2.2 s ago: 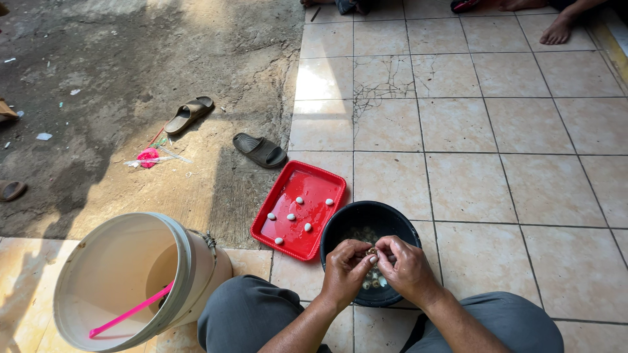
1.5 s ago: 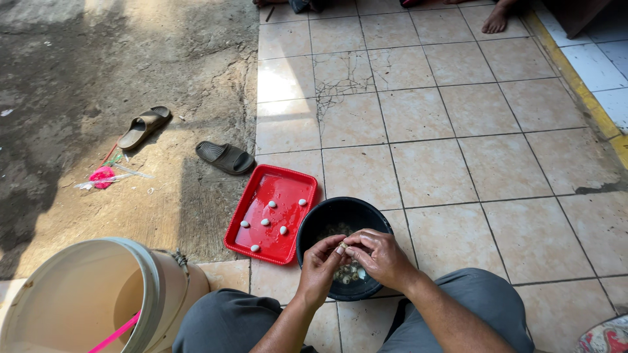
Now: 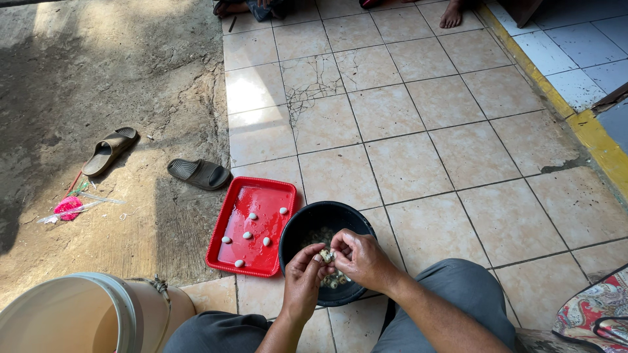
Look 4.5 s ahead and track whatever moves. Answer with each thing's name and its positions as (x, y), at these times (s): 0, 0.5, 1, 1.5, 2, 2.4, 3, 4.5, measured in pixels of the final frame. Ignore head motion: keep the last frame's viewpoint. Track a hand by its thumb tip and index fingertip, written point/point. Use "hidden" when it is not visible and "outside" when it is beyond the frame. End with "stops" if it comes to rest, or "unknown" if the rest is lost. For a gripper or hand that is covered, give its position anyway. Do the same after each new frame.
left hand: (320, 255)/(325, 245) (321, 254)/(322, 241) (332, 260)/(329, 242) (332, 267)/(328, 254) (336, 269)/(330, 256) (336, 269)/(330, 257) (336, 272)/(333, 256) (331, 267)/(331, 260)
right hand: (334, 253)/(336, 251) (342, 243)/(341, 241) (331, 256)/(328, 251) (339, 259)/(329, 251) (341, 262)/(332, 254) (341, 265)/(332, 254) (340, 257)/(339, 252) (334, 257)/(332, 261)

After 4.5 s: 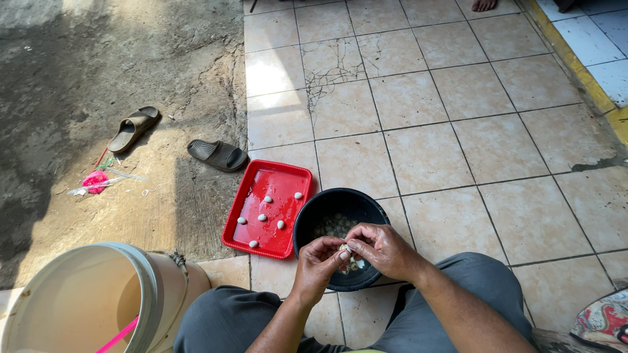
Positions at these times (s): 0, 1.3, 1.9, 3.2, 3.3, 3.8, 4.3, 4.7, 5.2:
small quail egg: (345, 250) (345, 241) (341, 242) (340, 239) (340, 241) (341, 242) (337, 237) (336, 235) (340, 237)
left hand: (346, 252)/(346, 245) (346, 247)/(344, 235) (345, 249)/(337, 241) (342, 246)/(338, 234) (343, 247)/(338, 235) (344, 250)/(337, 241) (342, 245)/(339, 229) (339, 243)/(337, 226) (337, 239)/(337, 228)
right hand: (349, 242)/(347, 246) (349, 237)/(346, 233) (345, 238)/(340, 238) (351, 235)/(342, 231) (344, 244)/(339, 235) (348, 237)/(340, 235) (348, 238)/(344, 234) (367, 227)/(359, 225) (345, 237)/(340, 237)

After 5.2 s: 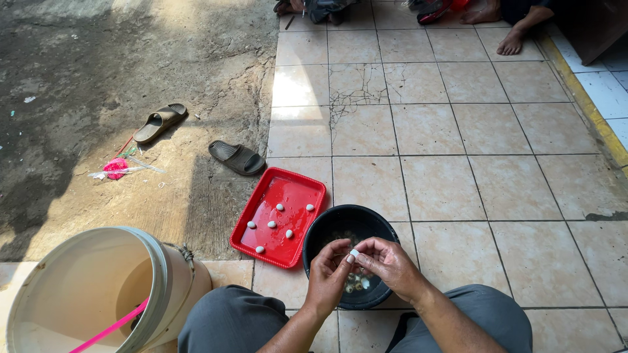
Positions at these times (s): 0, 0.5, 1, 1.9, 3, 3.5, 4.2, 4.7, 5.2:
left hand: (351, 255)/(352, 244) (349, 257)/(352, 249) (345, 255)/(349, 250) (357, 267)/(358, 254) (357, 269)/(359, 255) (353, 269)/(355, 252) (344, 258)/(347, 250) (354, 267)/(349, 260) (352, 265)/(351, 258)
right hand: (359, 255)/(353, 254) (363, 251)/(354, 252) (363, 255)/(362, 248) (366, 255)/(359, 254) (366, 252)/(361, 248) (364, 257)/(362, 251) (353, 266)/(353, 253) (357, 267)/(353, 258) (360, 259)/(360, 250)

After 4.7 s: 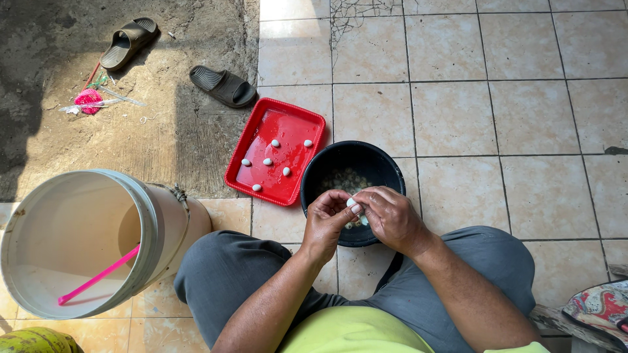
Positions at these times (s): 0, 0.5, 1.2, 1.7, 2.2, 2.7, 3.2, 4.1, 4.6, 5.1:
small quail egg: (352, 203) (355, 201) (351, 197) (350, 193) (352, 197) (363, 183) (287, 182) (237, 153) stops
left hand: (357, 206)/(352, 198) (356, 204)/(354, 196) (348, 195)/(353, 185) (347, 194)/(354, 186) (356, 202)/(352, 184) (345, 199)/(341, 182) (358, 250)/(359, 234) (366, 239)/(367, 224) (365, 228)/(367, 218) (371, 227)/(373, 218)
right hand: (362, 206)/(357, 197) (365, 198)/(365, 189) (384, 186)/(374, 181) (356, 203)/(355, 190) (360, 207)/(352, 188) (361, 184)/(354, 174) (261, 181)/(260, 171) (334, 161)/(338, 147) (349, 180)/(346, 174) (326, 203)/(319, 192)

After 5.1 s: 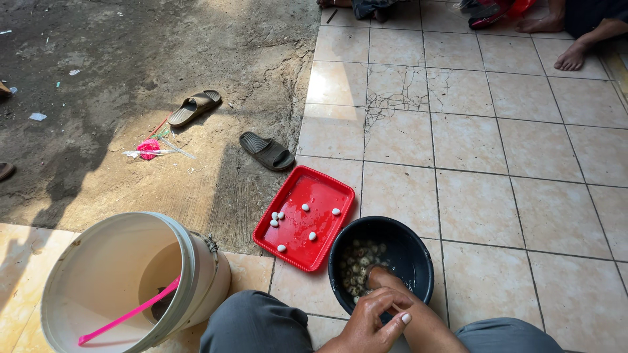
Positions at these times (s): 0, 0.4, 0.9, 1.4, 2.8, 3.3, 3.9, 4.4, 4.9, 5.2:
left hand: (406, 315)/(408, 305) (405, 313)/(407, 303) (402, 301)/(403, 290) (398, 302)/(399, 291) (378, 276)/(377, 261) (386, 271)/(387, 261) (386, 278)/(386, 264) (383, 279)/(388, 263) (388, 281)/(386, 265) (391, 285)/(389, 269)
right hand: (356, 280)/(349, 267) (346, 288)/(339, 271) (343, 292)/(339, 268) (368, 261)/(347, 250) (362, 261)/(355, 257) (394, 268)/(390, 265) (391, 269)/(387, 268) (390, 277)/(387, 269) (394, 278)/(393, 266) (393, 280)/(392, 267)

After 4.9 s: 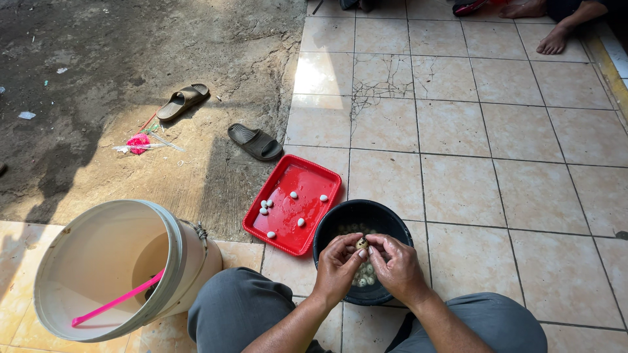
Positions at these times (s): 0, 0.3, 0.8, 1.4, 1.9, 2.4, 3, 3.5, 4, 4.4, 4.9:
small quail egg: (362, 244) (363, 248) (359, 244) (364, 253) (366, 257) (363, 253) (366, 252) (363, 248) (363, 252) (368, 258) (366, 257)
left hand: (364, 252)/(363, 238) (367, 256)/(365, 240) (351, 247)/(359, 234) (362, 258)/(366, 244) (362, 259)/(369, 246) (359, 254)/(366, 244) (364, 254)/(366, 244) (355, 249)/(362, 239) (357, 251)/(365, 243) (364, 256)/(370, 252) (364, 255)/(368, 251)
right hand: (369, 248)/(368, 237) (369, 251)/(368, 238) (383, 243)/(378, 239) (374, 256)/(371, 246) (376, 251)/(375, 245) (374, 255)/(371, 248) (373, 247)/(371, 241) (373, 246)/(374, 241) (376, 249)/(377, 243) (374, 254)/(370, 249) (374, 255)/(368, 245)

